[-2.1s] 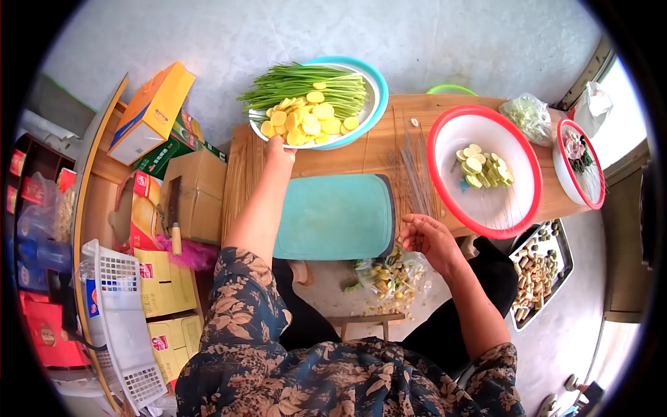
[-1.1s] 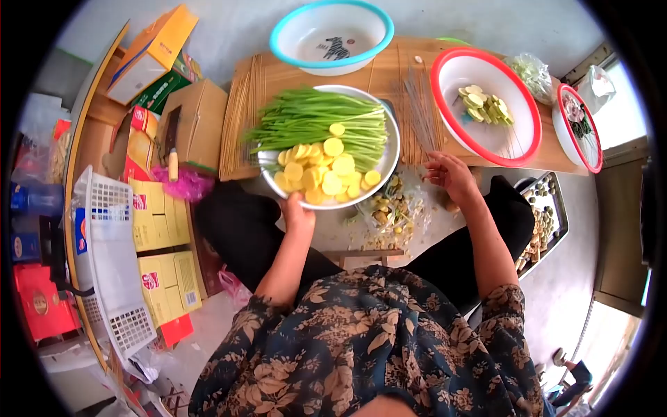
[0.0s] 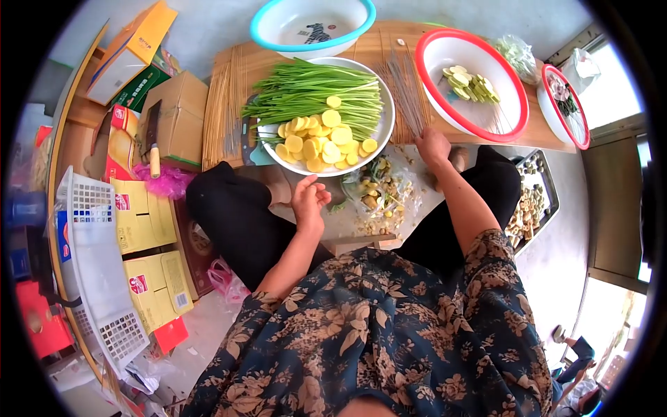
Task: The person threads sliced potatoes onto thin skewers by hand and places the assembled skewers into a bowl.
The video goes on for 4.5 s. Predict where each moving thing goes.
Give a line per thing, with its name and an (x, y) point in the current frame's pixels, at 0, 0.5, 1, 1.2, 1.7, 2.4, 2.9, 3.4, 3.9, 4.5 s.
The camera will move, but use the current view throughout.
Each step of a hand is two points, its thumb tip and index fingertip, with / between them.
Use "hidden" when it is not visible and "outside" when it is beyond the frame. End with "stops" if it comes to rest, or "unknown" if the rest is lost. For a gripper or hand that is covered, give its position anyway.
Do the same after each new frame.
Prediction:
thin metal skewer: hidden hidden (424, 137) (417, 145) (401, 166) (376, 197) (363, 201) (354, 206) (351, 203) (348, 211)
yellow potato slice: hidden hidden hidden hidden hidden hidden hidden (308, 148) (291, 138) (300, 138)
left hand: (313, 186)/(313, 177) (318, 188)/(322, 181) (337, 174)/(346, 171) (346, 160)/(355, 154) (365, 157)/(375, 155) (317, 154)/(305, 140) (290, 152)/(288, 152) (320, 155)/(302, 140) (276, 134)/(294, 128) (289, 136)/(304, 126)
right hand: (417, 137)/(423, 138) (421, 135)/(426, 135) (429, 146)/(428, 152) (400, 222)/(400, 228) (385, 187)/(378, 191) (385, 195)/(375, 193) (371, 200)/(362, 201) (356, 203)/(347, 203) (355, 202)/(346, 204) (353, 214)/(341, 211)

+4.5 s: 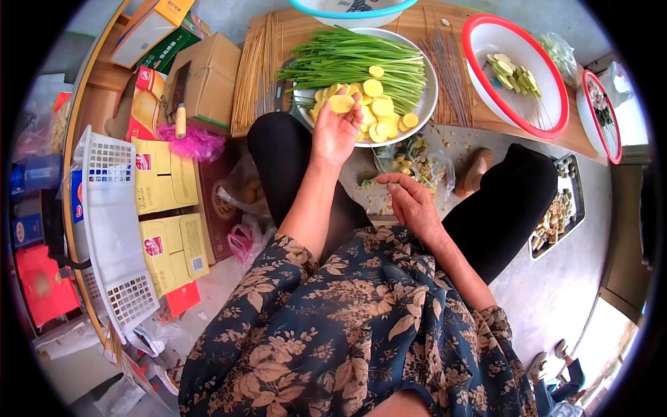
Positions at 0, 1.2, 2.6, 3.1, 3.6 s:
left hand: (328, 101)/(346, 92) (336, 105)/(347, 98) (341, 112)/(338, 106) stops

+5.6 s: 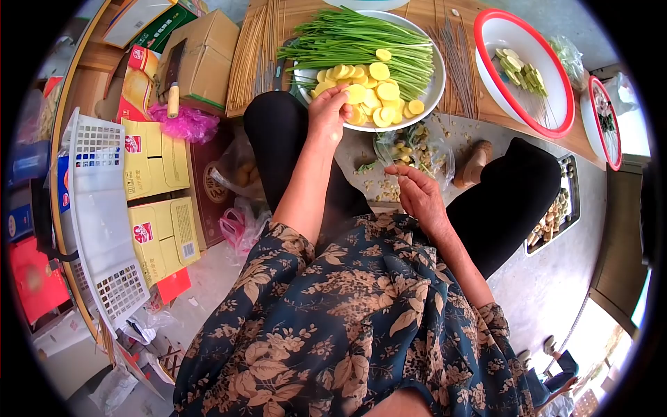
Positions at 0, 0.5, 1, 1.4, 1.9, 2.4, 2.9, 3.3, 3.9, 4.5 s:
thin metal skewer: (396, 175) (396, 175) (396, 174) (396, 171) (403, 176) (402, 171) (400, 160) stops
yellow potato slice: (354, 94) (355, 94) (355, 94) (355, 97) (357, 97) (362, 102) (362, 104) (364, 103) stops
left hand: (348, 92)/(346, 87) (346, 93)/(347, 88) (347, 93)/(347, 88) (350, 96)/(350, 91) (348, 94)/(348, 90) (358, 97)/(359, 93) (359, 102)/(356, 93) (361, 100)/(357, 93) (363, 100)/(362, 96) (365, 102)/(362, 98)

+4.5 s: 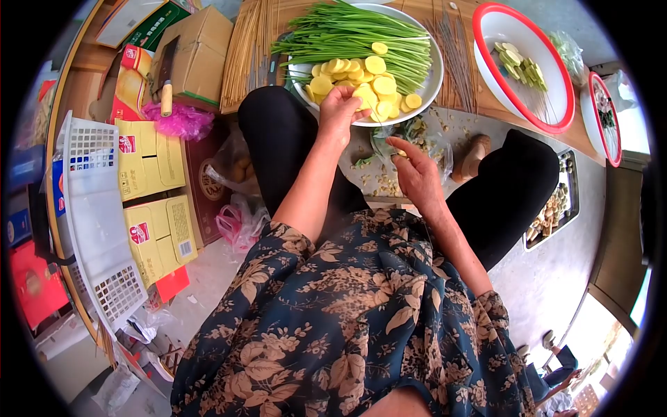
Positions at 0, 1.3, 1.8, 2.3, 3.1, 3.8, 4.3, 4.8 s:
thin metal skewer: (397, 154) (427, 155) (427, 154) (430, 156) (425, 157) (417, 159) (419, 159) (431, 155)
yellow potato slice: (364, 99) (417, 111) (418, 113) (419, 116) (415, 119) (402, 123) (404, 122) (419, 117)
yellow potato slice: hidden hidden hidden hidden hidden (380, 95) (384, 96) (408, 109)
left hand: (360, 97)/(357, 92) (374, 83)/(374, 74) (376, 91)/(380, 80) (379, 95)/(385, 90) (380, 100)/(380, 93) (381, 100)/(378, 92) (384, 103)/(383, 96) (400, 110)/(404, 101)
right hand: (398, 159)/(390, 142) (425, 149)/(419, 135) (426, 149)/(419, 136) (426, 154)/(421, 139) (424, 153)/(416, 141) (416, 159)/(408, 145) (417, 159)/(409, 145) (433, 151)/(422, 139)

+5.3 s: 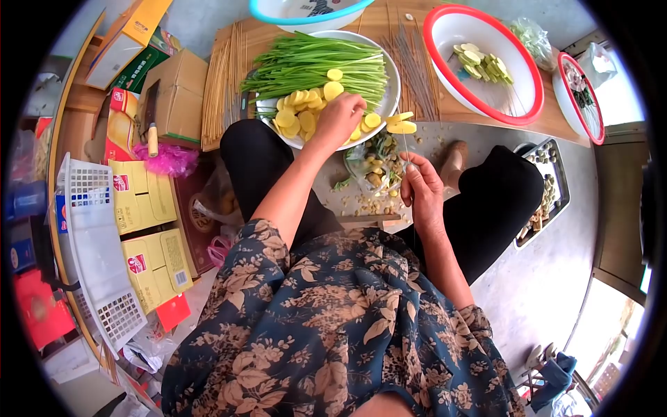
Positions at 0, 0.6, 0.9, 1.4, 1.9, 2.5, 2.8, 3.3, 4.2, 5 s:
thin metal skewer: (409, 170) (404, 171) (397, 170) (392, 173) (392, 171) (391, 171) (383, 172) (381, 172) (378, 172) (376, 170)
yellow potato slice: (401, 127) (398, 132) (389, 135) (378, 137) (378, 136) (377, 135) (365, 138) (364, 139) (360, 139) (358, 137)
yellow potato slice: (400, 117) (397, 123) (388, 124) (376, 127) (376, 126) (373, 124) (361, 128) (360, 129) (358, 130) (354, 127)
yellow potato slice: hidden hidden hidden hidden hidden (329, 86) (335, 103) (344, 107) (333, 105) (342, 112)
left hand: (360, 112)/(362, 106) (367, 118)/(366, 111) (333, 93)/(326, 82) (333, 98)/(332, 83) (337, 97)/(345, 80) (329, 93)/(328, 82) (329, 106)/(326, 101) (338, 114)/(333, 108) (328, 110)/(325, 103) (333, 114)/(332, 110)
right hand: (410, 166)/(401, 157) (406, 168)/(397, 159) (401, 169)/(392, 161) (393, 171)/(386, 163) (391, 169)/(384, 163) (390, 168)/(382, 162) (381, 173)/(374, 164) (379, 172)/(371, 164) (376, 170)/(369, 162) (374, 169)/(366, 161)

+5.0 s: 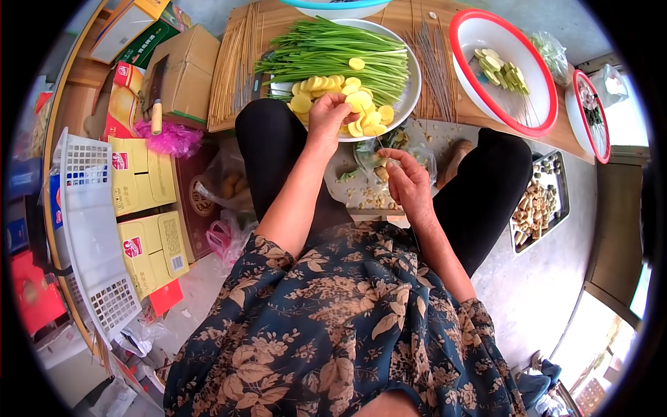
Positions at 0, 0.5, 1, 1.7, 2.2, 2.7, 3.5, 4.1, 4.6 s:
yellow potato slice: (374, 130) (376, 129) (383, 127) (386, 117) (347, 81) (339, 83) stops
yellow potato slice: (371, 120) (373, 120) (381, 119) (386, 112) (346, 77) (340, 80) stops
yellow potato slice: (357, 102) (361, 102) (376, 112) (384, 108) (344, 75) stops
left hand: (349, 104)/(348, 99) (352, 105)/(351, 100) (368, 119)/(371, 112) (381, 115)/(381, 100) (355, 84)/(349, 72) (363, 107)/(358, 96) (352, 104)/(351, 102) (359, 106)/(356, 103) (362, 107)/(359, 103)
right hand: (389, 165)/(381, 155) (389, 165)/(381, 155) (397, 159)/(386, 152) (395, 157)/(391, 145) (392, 167)/(387, 154) (399, 163)/(392, 153) (390, 169)/(381, 157) stops

